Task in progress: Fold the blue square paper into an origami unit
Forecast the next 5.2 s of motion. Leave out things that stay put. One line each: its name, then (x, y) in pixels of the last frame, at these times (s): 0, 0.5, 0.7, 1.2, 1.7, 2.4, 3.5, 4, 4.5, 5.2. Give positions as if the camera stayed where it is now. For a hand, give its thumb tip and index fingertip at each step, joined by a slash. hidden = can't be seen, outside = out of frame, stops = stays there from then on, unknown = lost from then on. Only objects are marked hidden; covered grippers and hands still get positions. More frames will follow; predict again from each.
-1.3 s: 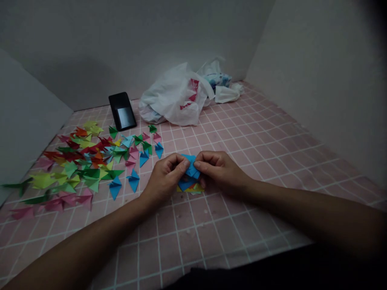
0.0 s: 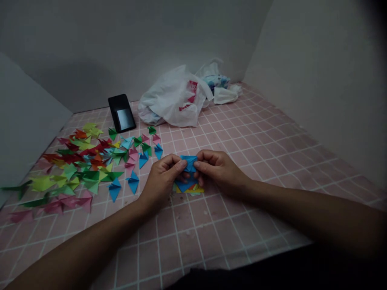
left hand: (190, 161)/(186, 170) (189, 161)/(184, 172) (190, 161)/(183, 170) (191, 159)/(182, 169) (192, 160)/(183, 170) (193, 161)/(184, 170) (194, 166)/(187, 173) (194, 165)/(187, 172) (198, 170)/(190, 177) (197, 166)/(188, 176)
right hand: (191, 165)/(198, 169) (190, 165)/(198, 169) (191, 165)/(195, 170) (191, 162)/(195, 170) (190, 164)/(193, 170) (189, 166)/(193, 171) (191, 167)/(199, 169) (192, 161)/(199, 170) (192, 163)/(199, 171) (196, 153)/(199, 166)

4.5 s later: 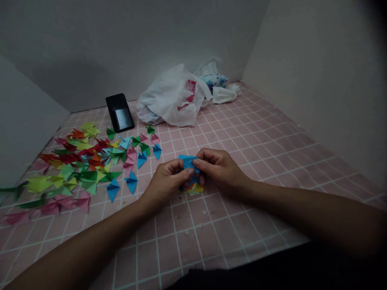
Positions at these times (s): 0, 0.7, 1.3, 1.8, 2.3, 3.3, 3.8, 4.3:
left hand: (198, 170)/(189, 177) (196, 165)/(188, 176) (194, 163)/(186, 175) (198, 168)/(188, 176) (198, 168)/(190, 176) (198, 167)/(186, 175) (187, 157)/(187, 165) (186, 162)/(184, 167)
right hand: (191, 162)/(198, 171) (195, 152)/(198, 166) (192, 161)/(194, 166) (191, 164)/(197, 168) (190, 164)/(196, 171) (191, 160)/(199, 169) (195, 154)/(201, 163) (192, 155)/(195, 163)

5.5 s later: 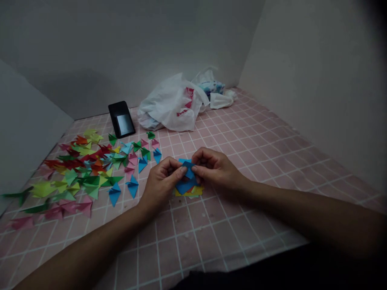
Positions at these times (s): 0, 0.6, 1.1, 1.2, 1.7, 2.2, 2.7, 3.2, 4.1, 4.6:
left hand: (188, 168)/(182, 173) (185, 169)/(182, 167) (182, 164)/(183, 161) (182, 162)/(185, 161) (187, 168)/(183, 165) (189, 168)/(185, 166) (185, 165)/(184, 166) (182, 162)/(180, 165) (184, 166)/(180, 168) (189, 169)/(183, 166)
right hand: (190, 170)/(194, 166) (193, 171)/(193, 167) (198, 171)/(195, 175) (198, 171)/(195, 176) (197, 171)/(194, 173) (193, 168)/(194, 170) (192, 167)/(193, 169) (193, 169)/(192, 168) (192, 162)/(192, 167) (193, 164)/(193, 168)

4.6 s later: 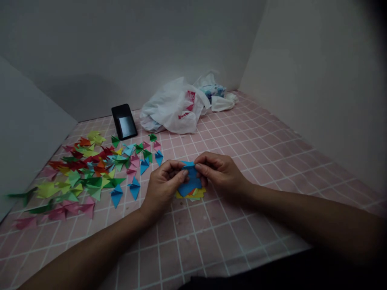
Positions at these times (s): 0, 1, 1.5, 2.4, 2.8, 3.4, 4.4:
left hand: (191, 172)/(185, 169) (189, 168)/(186, 174) (187, 166)/(186, 172) (188, 167)/(185, 172) (188, 168)/(185, 174) (193, 170)/(188, 177) (188, 169)/(184, 172)

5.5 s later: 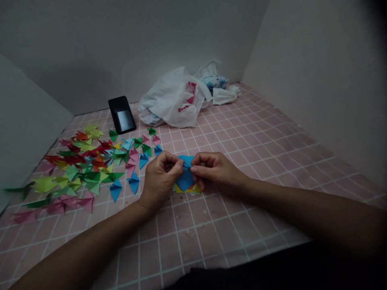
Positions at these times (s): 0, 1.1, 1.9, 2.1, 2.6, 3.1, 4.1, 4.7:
blue folded origami paper: (187, 163) (188, 160) (188, 162) (187, 162) (188, 162) (189, 162) (194, 151) (193, 155)
left hand: (184, 161)/(178, 165) (186, 159)/(175, 153) (188, 161)/(177, 151) (192, 164)/(185, 154) (192, 164)/(184, 169) (193, 166)/(190, 171) (169, 139)/(169, 147) (134, 114)/(112, 105)
right hand: (187, 170)/(194, 172) (190, 167)/(198, 170) (191, 171)/(198, 172) (191, 173)/(198, 173) (194, 168)/(199, 170) (192, 168)/(198, 173) (197, 149)/(202, 159) (196, 152)/(202, 161)

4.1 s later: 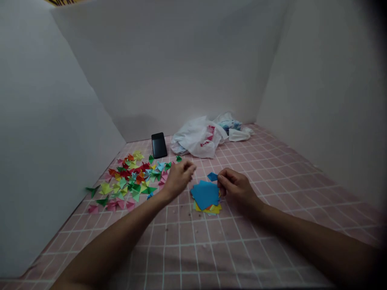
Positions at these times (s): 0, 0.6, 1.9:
left hand: (195, 166)/(194, 171) (168, 145)/(154, 138) unknown

